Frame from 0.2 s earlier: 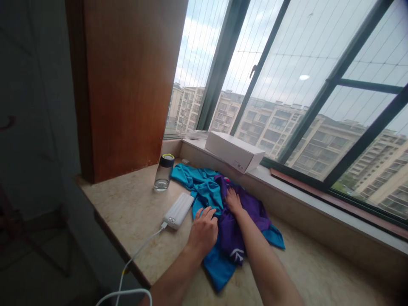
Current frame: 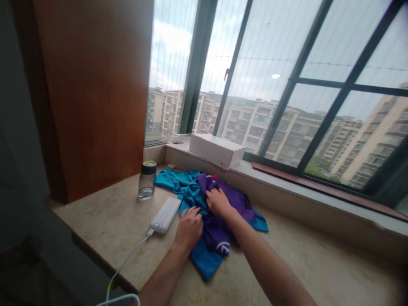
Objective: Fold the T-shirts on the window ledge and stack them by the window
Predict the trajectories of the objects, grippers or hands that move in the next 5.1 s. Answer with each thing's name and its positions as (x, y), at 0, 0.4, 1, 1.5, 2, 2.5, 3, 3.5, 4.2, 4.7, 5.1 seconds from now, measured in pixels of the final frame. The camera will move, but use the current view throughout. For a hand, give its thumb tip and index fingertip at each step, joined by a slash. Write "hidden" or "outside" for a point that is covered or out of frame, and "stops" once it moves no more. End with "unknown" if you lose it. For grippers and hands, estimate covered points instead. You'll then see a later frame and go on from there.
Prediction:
purple T-shirt: (226, 212) (224, 200) (224, 200) (224, 200) (224, 200) (224, 195) (282, 231) (309, 271) (302, 261) (299, 273) (319, 282)
left hand: (200, 218)/(204, 218) (221, 215)/(220, 214) (286, 247)/(282, 243) (288, 250)/(284, 247) (283, 248)/(279, 245) (246, 211)/(240, 200) (298, 274)/(322, 273) (291, 262)/(291, 269) (265, 219)/(263, 208) (356, 283)/(338, 262) (305, 240)/(301, 242)
right hand: (208, 202)/(205, 194) (318, 280)/(305, 269) (338, 270)/(325, 251) (336, 271)/(321, 256) (335, 273)/(321, 260) (335, 275)/(320, 262) (331, 277)/(325, 250) (342, 281)/(327, 269) (361, 284)/(350, 261) outside/(333, 256) (387, 297)/(373, 295)

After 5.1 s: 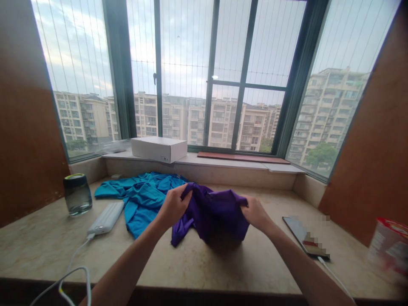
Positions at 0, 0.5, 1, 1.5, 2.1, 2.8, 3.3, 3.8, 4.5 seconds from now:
purple T-shirt: (214, 214) (199, 235) (227, 154) (225, 207) (237, 238) (216, 245) (217, 238) (217, 234) (218, 240)
left hand: (192, 190)/(195, 193) (146, 233)/(158, 224) (181, 113)/(183, 111) (172, 220)/(177, 223) (214, 208)/(212, 205) (180, 201)/(181, 198) (179, 194)/(177, 196) (182, 188)/(182, 187) (185, 192)/(184, 187)

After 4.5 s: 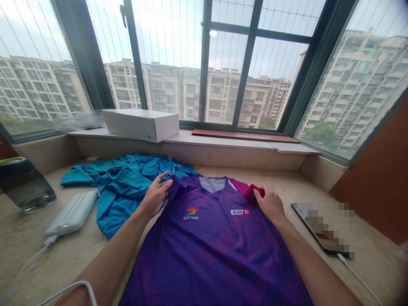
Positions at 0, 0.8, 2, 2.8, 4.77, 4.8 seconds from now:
purple T-shirt: (215, 242) (215, 244) (212, 244) (212, 233) (209, 236) (208, 238)
left hand: (172, 181)/(171, 173) (192, 205)/(193, 197) (193, 210)/(194, 198) (186, 183)/(186, 177) (176, 193)/(185, 190) (175, 193)/(185, 189)
right hand: (253, 190)/(255, 191) (239, 206)/(238, 195) (230, 208)/(229, 199) (233, 184)/(231, 181) (241, 206)/(233, 194) (241, 205)/(232, 193)

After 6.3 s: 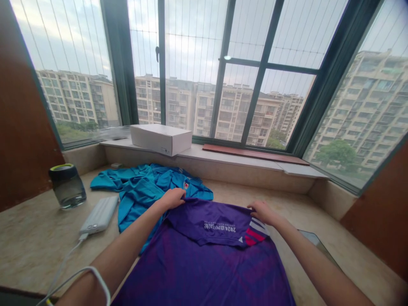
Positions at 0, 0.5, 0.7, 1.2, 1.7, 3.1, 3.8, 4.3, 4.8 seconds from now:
purple T-shirt: (207, 258) (216, 231) (216, 240) (210, 247) (209, 242) (212, 247) (228, 256) (229, 264) (230, 276)
left hand: (184, 201)/(185, 199) (189, 178)/(188, 178) (179, 209)/(185, 208) (171, 246)/(176, 238) (186, 232)/(189, 218) (180, 254)/(188, 239) unknown
right hand: (253, 214)/(248, 210) (271, 194)/(266, 194) (272, 228)/(266, 228) (274, 272)/(268, 248) (289, 262)/(279, 245) (259, 265)/(254, 253) outside/(232, 305) outside outside/(261, 292)

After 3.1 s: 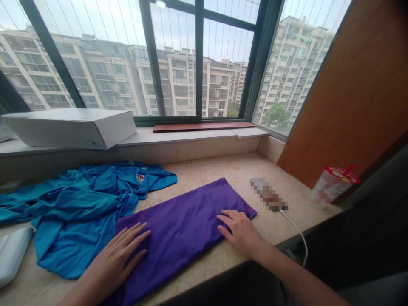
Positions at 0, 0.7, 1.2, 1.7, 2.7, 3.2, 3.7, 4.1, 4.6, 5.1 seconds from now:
purple T-shirt: (178, 231) (195, 232) (195, 240) (195, 251) (193, 223) (194, 222) (198, 231) (194, 223) (181, 210) (179, 213)
right hand: (222, 225)/(218, 217) (219, 303)/(201, 272) (223, 279)/(211, 276) (231, 261)/(223, 248) (210, 201)/(205, 196) (227, 239)/(216, 232) (219, 205)/(216, 208) (203, 222)/(197, 212) (195, 226)/(189, 206) (198, 209)/(191, 207)

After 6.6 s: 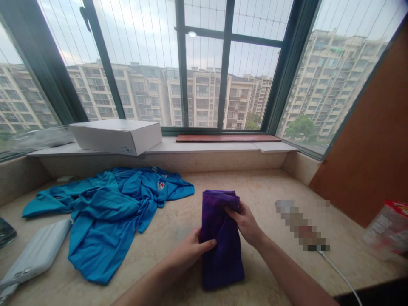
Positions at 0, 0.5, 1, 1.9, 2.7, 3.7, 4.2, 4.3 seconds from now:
purple T-shirt: (222, 238) (214, 242) (219, 223) (231, 212) (254, 184) (240, 179) stops
turquoise T-shirt: (89, 201) (89, 201) (89, 201) (89, 201) (89, 201) (121, 210) (207, 205) (219, 204)
left hand: (219, 242)/(221, 230) (211, 231)/(214, 231) (207, 227)/(205, 220) (197, 232)/(204, 235) (193, 232)/(200, 230) (185, 227)/(190, 208) (193, 240)/(204, 214) (185, 232)/(194, 208)
right hand: (226, 208)/(222, 202) (224, 218)/(219, 211) (230, 198)/(228, 192) (217, 213)/(219, 200) (237, 185)/(237, 177) (212, 227)/(207, 208) (227, 204)/(228, 197) unknown

